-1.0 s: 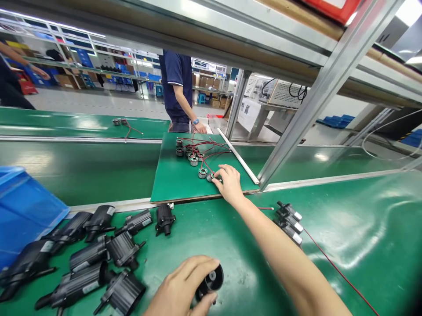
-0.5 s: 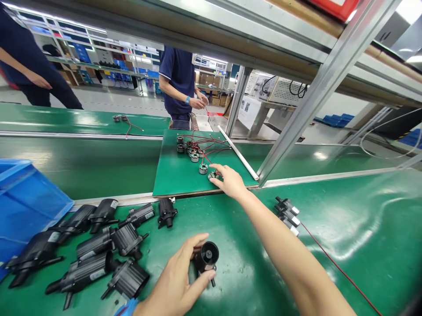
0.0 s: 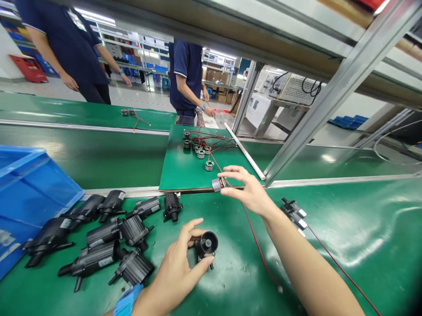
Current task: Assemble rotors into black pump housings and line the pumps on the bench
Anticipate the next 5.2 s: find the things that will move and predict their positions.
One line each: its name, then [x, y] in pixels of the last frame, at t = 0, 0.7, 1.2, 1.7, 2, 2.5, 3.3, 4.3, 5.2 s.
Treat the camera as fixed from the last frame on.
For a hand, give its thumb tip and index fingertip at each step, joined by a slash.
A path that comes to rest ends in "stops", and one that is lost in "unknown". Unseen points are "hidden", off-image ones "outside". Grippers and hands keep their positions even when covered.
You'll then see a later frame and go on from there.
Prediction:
black pump housing: [206, 246] [208, 248] [207, 246] [215, 247] [251, 269] stops
black pump housing: [172, 206] [172, 206] [172, 206] [172, 206] [177, 209] [194, 232] [198, 239] [198, 239] [232, 255]
round rotor with red wire: [218, 184] [210, 240] [208, 243] hidden hidden hidden hidden hidden hidden
round rotor with red wire: [209, 165] [209, 165] [209, 165] [209, 165] [209, 165] [209, 169] [206, 228] [201, 235] hidden
left hand: [208, 255]/[202, 223] [204, 255]/[199, 222] [203, 255]/[210, 241] [183, 231]/[201, 219] [169, 201]/[178, 202] [199, 238]/[199, 222] [200, 245]/[196, 217] [199, 244]/[205, 235] [205, 224]/[206, 220]
right hand: [219, 194]/[217, 178] [204, 263]/[204, 230] [205, 260]/[203, 240] [218, 245]/[216, 240] [230, 208]/[227, 207] [210, 172]/[210, 169] [199, 251]/[202, 221] [196, 250]/[198, 231] [238, 234]/[236, 236]

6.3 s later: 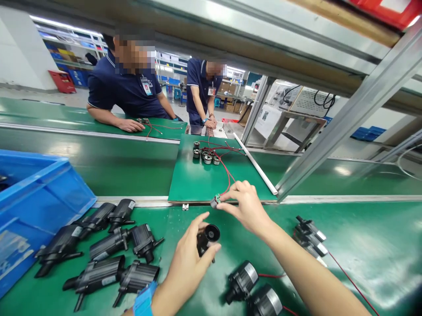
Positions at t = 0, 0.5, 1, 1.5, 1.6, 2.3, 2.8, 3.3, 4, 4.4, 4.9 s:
black pump housing: [208, 240] [216, 248] [220, 251] [222, 238] [225, 247] [236, 267] stops
black pump housing: [143, 241] [143, 241] [143, 241] [143, 241] [143, 241] [210, 238] [209, 234] [207, 235] [220, 236] [232, 230] [261, 257]
round rotor with red wire: [216, 201] [222, 242] [223, 244] hidden hidden hidden hidden hidden hidden hidden hidden
round rotor with red wire: [216, 160] [216, 160] [216, 160] [216, 160] [216, 160] [216, 160] [217, 160] [215, 224] [215, 237] hidden hidden
left hand: [215, 243]/[209, 217] [217, 256]/[215, 224] [221, 253]/[217, 238] [221, 246]/[226, 236] [208, 235]/[210, 221] [212, 243]/[214, 223] [212, 243]/[215, 224] [213, 242]/[209, 213] [213, 243]/[219, 234] [223, 233]/[227, 226] outside/[289, 300]
right hand: [216, 205]/[218, 200] [214, 257]/[223, 243] [218, 266]/[216, 238] [220, 249]/[217, 239] [226, 241]/[222, 229] [229, 190]/[228, 188] [218, 160]/[218, 160] [223, 229]/[219, 223] [214, 251]/[213, 230] [224, 233]/[221, 225] outside/[266, 246]

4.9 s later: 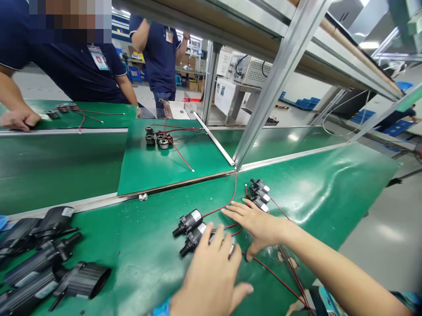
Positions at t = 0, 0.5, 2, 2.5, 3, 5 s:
black pump housing: [233, 252] [208, 252] [209, 257] [241, 226] stops
black pump housing: [213, 239] [192, 240] [221, 241] [243, 213] stops
black pump housing: [194, 239] [194, 239] [228, 224] [253, 204] stops
black pump housing: [189, 222] [189, 222] [239, 216] [261, 200] stops
black pump housing: [84, 280] [84, 280] [84, 280] [84, 280] [84, 280] [157, 251]
left hand: [248, 275]/[236, 243] [209, 262]/[214, 244] [193, 251]/[226, 239] [228, 249]/[235, 215] [72, 243]/[70, 219] [163, 257]/[161, 235]
right hand: [248, 258]/[223, 210] [225, 223]/[221, 212] unknown

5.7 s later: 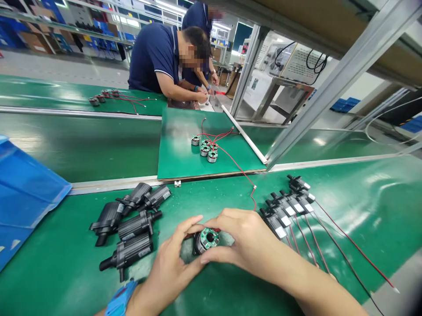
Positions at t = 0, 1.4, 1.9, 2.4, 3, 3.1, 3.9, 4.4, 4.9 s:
black pump housing: [202, 244] [207, 265] [205, 288] stops
black pump housing: [132, 251] hidden [189, 240] [190, 239] [189, 243] stops
round rotor with red wire: [212, 156] [212, 156] [212, 156] [196, 231] [192, 237] stops
left hand: [207, 251]/[199, 219] [137, 249]/[142, 246] [198, 248]/[197, 225] [199, 247]/[186, 214] [195, 247]/[188, 228] [193, 247]/[192, 236] [202, 254]/[203, 228] [200, 251]/[200, 228] [201, 254]/[189, 221]
right hand: [203, 266]/[203, 228] [214, 261]/[211, 254] [216, 158]/[213, 154] [204, 240]/[202, 236] [191, 259]/[189, 232] [191, 255]/[189, 232] [212, 262]/[197, 234] [200, 251]/[196, 234] [200, 251]/[201, 245]

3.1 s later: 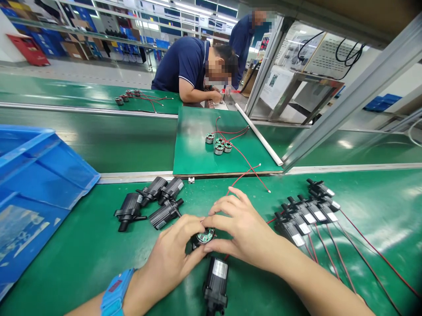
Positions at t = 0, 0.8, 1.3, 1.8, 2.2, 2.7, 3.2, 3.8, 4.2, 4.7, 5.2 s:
black pump housing: [202, 240] [206, 242] [204, 239] [204, 241] [207, 247] [209, 245] [204, 244] [200, 271] stops
black pump housing: [165, 214] [165, 214] [165, 214] [165, 214] [165, 214] [165, 214] [165, 214] [165, 214] [176, 225] [189, 221] [190, 222]
round rotor with red wire: [205, 234] [210, 235] [208, 233] [208, 234] [212, 242] [210, 238] [201, 238] hidden hidden hidden hidden
round rotor with red wire: [218, 148] [218, 148] [218, 148] [218, 148] [218, 148] [218, 148] [218, 148] [218, 148] [218, 148] [217, 152] [195, 217]
left hand: [206, 243]/[205, 232] [214, 251]/[216, 226] [213, 248]/[213, 225] [213, 251]/[203, 217] [215, 258]/[206, 224] [209, 252]/[217, 246] [206, 251]/[215, 248] [193, 240]/[179, 238] [172, 229]/[170, 219] [196, 228]/[198, 209] [199, 227]/[198, 208]
right hand: [204, 250]/[202, 227] [225, 261]/[211, 231] [213, 247]/[209, 231] [213, 248]/[215, 242] [215, 260]/[205, 231] [214, 263]/[205, 238] [213, 257]/[201, 236] [233, 309]/[194, 248] [217, 273]/[197, 220] [218, 153]/[219, 151] [198, 225]/[200, 217]

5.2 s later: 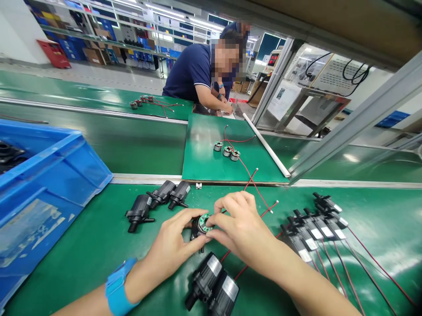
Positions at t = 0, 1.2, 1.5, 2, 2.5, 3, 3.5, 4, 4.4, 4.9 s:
black pump housing: [200, 228] [200, 237] [201, 257] stops
black pump housing: [179, 194] [179, 194] [179, 194] [193, 217] [194, 215] [194, 218] [194, 219] [194, 216] [195, 228] [192, 242]
black pump housing: [163, 193] [163, 193] [163, 193] [163, 193] [163, 193] [163, 193] [163, 193] [163, 193] [163, 193] [172, 199]
round rotor with red wire: [235, 155] [235, 155] [235, 155] [235, 155] [208, 189] [197, 211] [197, 213] hidden hidden hidden
left hand: [207, 233]/[207, 215] [205, 232]/[210, 223] [192, 211]/[192, 189] [196, 223]/[200, 205] [201, 222]/[192, 199] [195, 222]/[189, 202] [195, 224]/[188, 204] [191, 225]/[201, 216] [201, 229]/[205, 221] [171, 205]/[172, 200]
right hand: [208, 231]/[209, 223] [210, 234]/[202, 223] [214, 220]/[208, 213] [238, 158]/[235, 154] [211, 196]/[215, 189] [188, 224]/[200, 212] [188, 228]/[200, 205] [188, 230]/[193, 208] [193, 223]/[197, 221] [216, 173]/[215, 172]

